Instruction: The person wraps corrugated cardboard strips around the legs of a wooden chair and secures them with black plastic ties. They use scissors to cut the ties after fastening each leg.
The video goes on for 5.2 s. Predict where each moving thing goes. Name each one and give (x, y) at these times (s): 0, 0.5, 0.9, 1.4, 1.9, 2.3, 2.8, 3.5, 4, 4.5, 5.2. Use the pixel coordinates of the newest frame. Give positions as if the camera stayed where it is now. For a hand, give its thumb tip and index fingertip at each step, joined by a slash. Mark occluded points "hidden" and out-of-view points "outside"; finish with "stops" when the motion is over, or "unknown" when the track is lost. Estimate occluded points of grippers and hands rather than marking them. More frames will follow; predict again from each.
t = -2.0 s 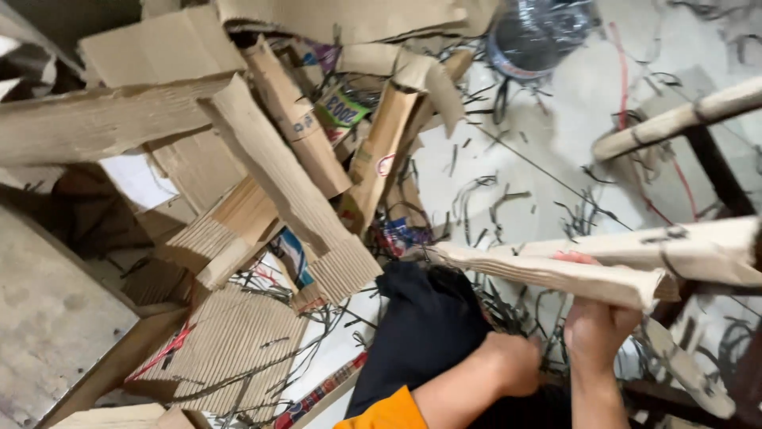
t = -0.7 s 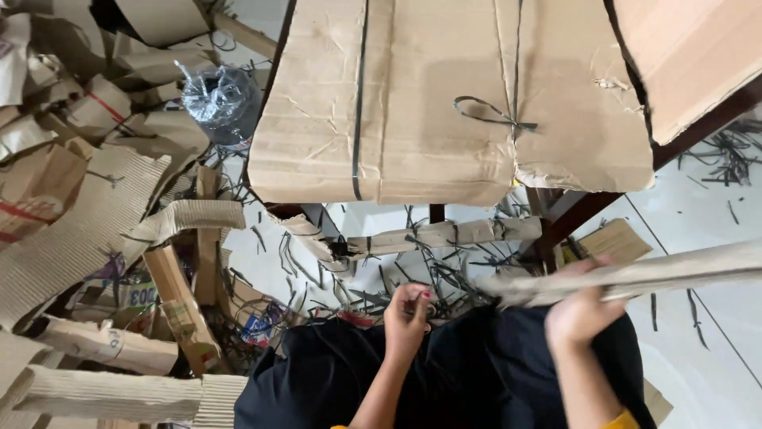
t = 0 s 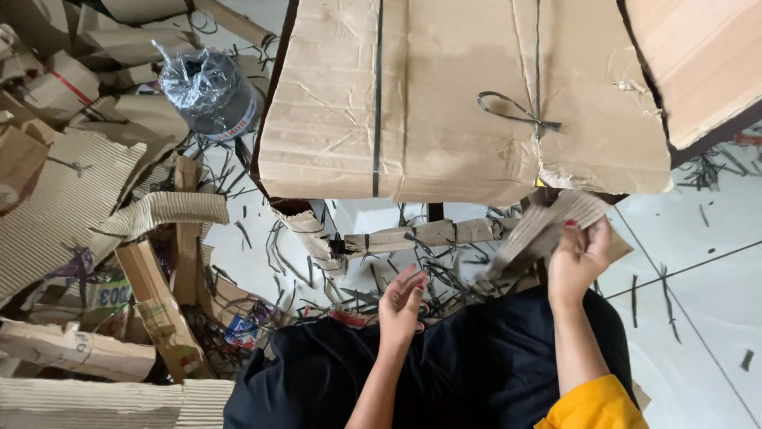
corrugated cardboard strip: (550, 229) (504, 253) (428, 252) (349, 245) (356, 276) (381, 242) (357, 273) (352, 257) (340, 249) (306, 290) (297, 302)
wooden chair wrapped in cardboard: (488, 119) (488, 119) (488, 119) (488, 119) (488, 119) (488, 119) (394, 92) (353, 101) (326, 103) (312, 109) (312, 109)
scissors: hidden (375, 300) (375, 300) (375, 300) (375, 300) (375, 300) (375, 300) (375, 300) (375, 300) (375, 300) (374, 283)
left hand: (420, 287)/(416, 269) (475, 316)/(449, 264) (445, 289)/(437, 266) (366, 292)/(360, 272) (347, 286)/(345, 287) (383, 316)/(391, 273) (370, 346)/(351, 360) (343, 310)/(318, 337) (356, 306)/(352, 299) (315, 323)/(311, 341) (325, 318)/(317, 330)
right hand: (572, 228)/(593, 211) (520, 229)/(513, 232) (457, 243)/(464, 229) (412, 326)/(391, 295) (408, 356)/(400, 347) (421, 306)/(427, 291) (457, 231)/(473, 214) (403, 219)/(418, 208) (383, 216)/(395, 208) (390, 294)/(401, 294) (413, 269)/(416, 270)

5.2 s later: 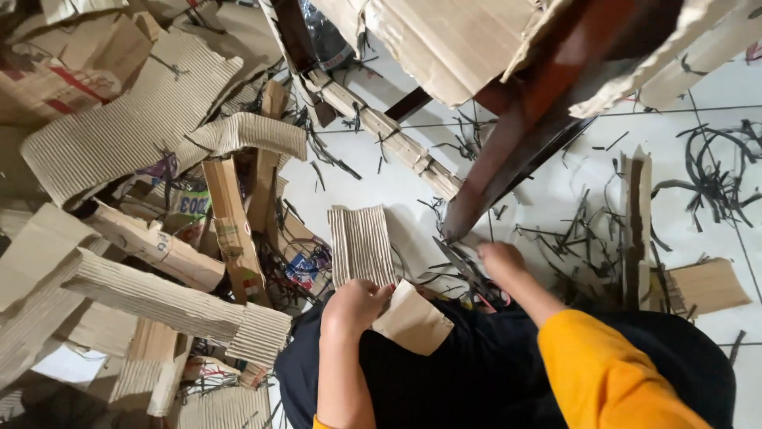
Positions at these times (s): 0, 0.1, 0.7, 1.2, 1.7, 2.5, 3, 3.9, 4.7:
corrugated cardboard strip: (369, 265) (368, 264) (382, 259) (389, 249) (396, 247) (409, 249) (419, 265) (524, 267) (523, 266)
wooden chair wrapped in cardboard: (470, 48) (470, 48) (470, 48) (484, 32) (489, 30) (489, 30) (498, 10) (590, 98) (590, 98)
left hand: (396, 289)/(381, 297) (399, 287)/(384, 293) (402, 273)/(387, 281) (401, 273)/(394, 284) (406, 273)/(398, 289) (425, 279)/(410, 269) (408, 278)/(403, 276) (478, 250)/(475, 244) (528, 284)/(467, 262)
right hand: (480, 255)/(482, 256) (491, 275)/(495, 276) (463, 286)/(464, 273) (497, 214)/(502, 199) (522, 247)/(519, 251) (463, 232)/(470, 225) (444, 224)/(472, 211) (491, 300)/(512, 261) (531, 270)/(548, 249)

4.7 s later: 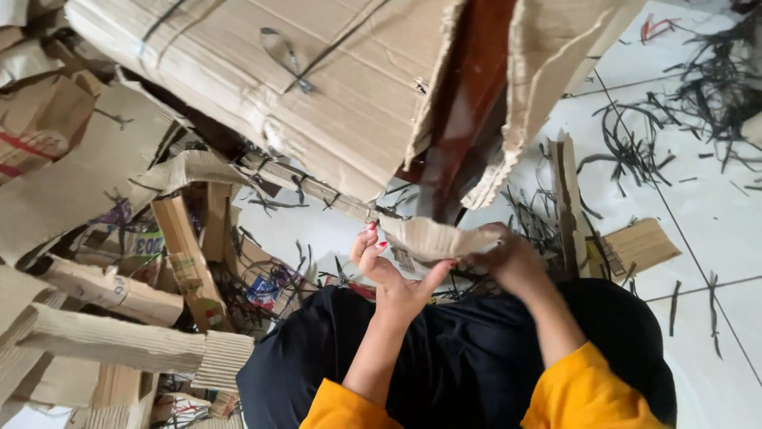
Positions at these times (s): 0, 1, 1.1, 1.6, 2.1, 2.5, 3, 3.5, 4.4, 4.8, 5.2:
corrugated cardboard strip: (435, 243) (445, 234) (445, 234) (445, 234) (439, 216) (443, 218) (436, 221) (429, 230) (423, 244) (432, 242) (430, 230)
black plastic tie: hidden (569, 231) (572, 258) (564, 278) (568, 231) (522, 216) (502, 215) (489, 213) (489, 216) (420, 227) (414, 232)
left hand: (445, 259)/(383, 247) (474, 289)/(470, 294) (480, 293)/(481, 292) (492, 281)/(488, 276) (464, 201)/(419, 219) (472, 217)/(414, 221) (441, 230)/(389, 205) (382, 199)/(345, 182) (348, 265)/(374, 258) (407, 244)/(414, 252) (384, 269)/(404, 271)
right hand: (465, 251)/(481, 230) (572, 233)/(571, 236) (575, 248)/(576, 250) (579, 255)/(585, 268) (566, 241)/(568, 248) (523, 225)/(527, 224) (513, 211)/(485, 220) (476, 208)/(473, 194) (471, 203)/(488, 218) (453, 227)/(463, 227) (427, 206)/(464, 218)

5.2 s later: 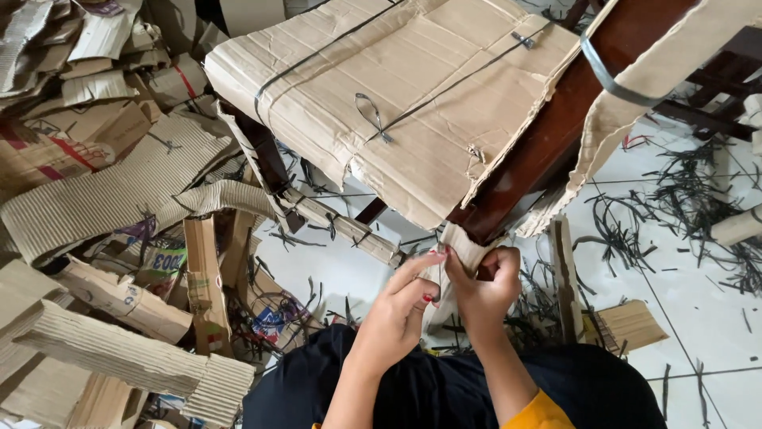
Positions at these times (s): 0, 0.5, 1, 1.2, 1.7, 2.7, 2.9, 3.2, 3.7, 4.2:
black plastic tie: (441, 272) (431, 268) (459, 273) (472, 272) (489, 278) (457, 273) (461, 273) (463, 273) (456, 267) (465, 265)
left hand: (413, 299)/(432, 302) (413, 269)/(423, 278) (471, 295)/(476, 296) (476, 291)/(486, 284) (486, 284)/(489, 282) (449, 277)/(451, 274) (457, 292)/(454, 281) (464, 280)/(465, 281) (444, 268)/(450, 273) (428, 253)/(434, 260)
right hand: (451, 252)/(483, 266) (450, 248)/(492, 262) (491, 257)/(493, 261) (500, 267)/(500, 269) (489, 306)/(490, 292) (471, 280)/(468, 280) (480, 277)/(474, 272) (477, 283)/(472, 275) (472, 293)/(472, 299) (487, 284)/(486, 287)

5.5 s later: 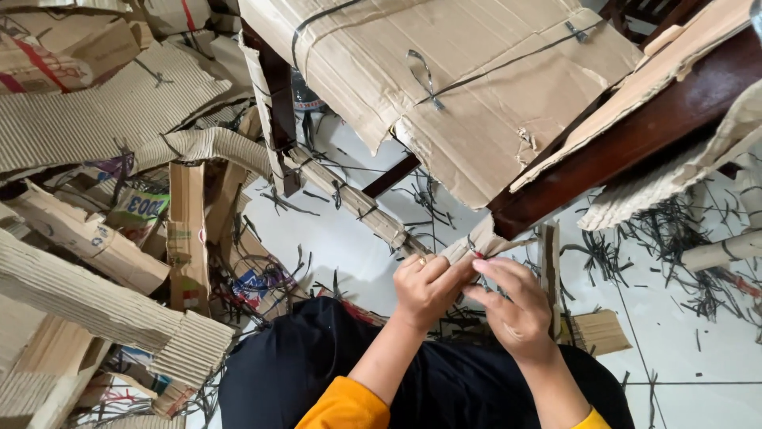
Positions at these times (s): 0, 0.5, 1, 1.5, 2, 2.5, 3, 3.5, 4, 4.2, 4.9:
black plastic tie: (473, 250) (479, 254) (475, 259) (475, 257) (468, 267) (464, 268) (472, 253) stops
left hand: (471, 265)/(471, 257) (479, 262)/(472, 262) (477, 279)/(477, 272) (449, 252)/(442, 259) (469, 280)/(458, 283) (471, 283)/(457, 277) (456, 339)/(441, 321) (422, 413)/(427, 419) outside/(442, 418) outside/(446, 414) (449, 417)/(437, 390)
right hand: (478, 283)/(466, 284) (488, 268)/(493, 261) (482, 281)/(477, 278) (507, 261)/(525, 267) (491, 292)/(491, 293) (472, 322)/(472, 318) (478, 286)/(490, 285) (470, 320)/(478, 324) (465, 332)/(477, 349) (478, 316)/(481, 316) (472, 298)/(482, 304)

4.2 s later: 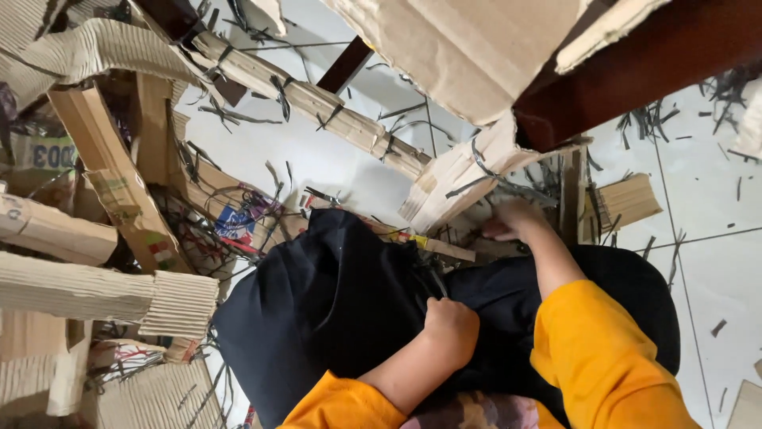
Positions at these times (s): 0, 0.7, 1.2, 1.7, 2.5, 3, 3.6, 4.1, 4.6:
scissors: hidden hidden (507, 196) (507, 196) (544, 242) (503, 268) (571, 307) (564, 261) (548, 257)
black plastic tie: hidden (486, 184) (504, 224) (478, 276) hidden hidden hidden hidden hidden
left hand: (465, 340)/(463, 320) (466, 327)/(452, 300) (525, 290)/(500, 230) (493, 286)/(491, 258) (461, 255)/(471, 242) (453, 270)/(450, 249) (484, 186)/(500, 192) (464, 206)/(480, 212) (455, 220)/(473, 222)
right hand: (491, 213)/(494, 210) (484, 190)/(494, 194) (532, 195)/(534, 178) (479, 219)/(482, 214) (501, 264)/(502, 274) (513, 285)/(520, 261) (574, 336)/(595, 321) (563, 240)/(561, 296) (542, 285)/(531, 263)

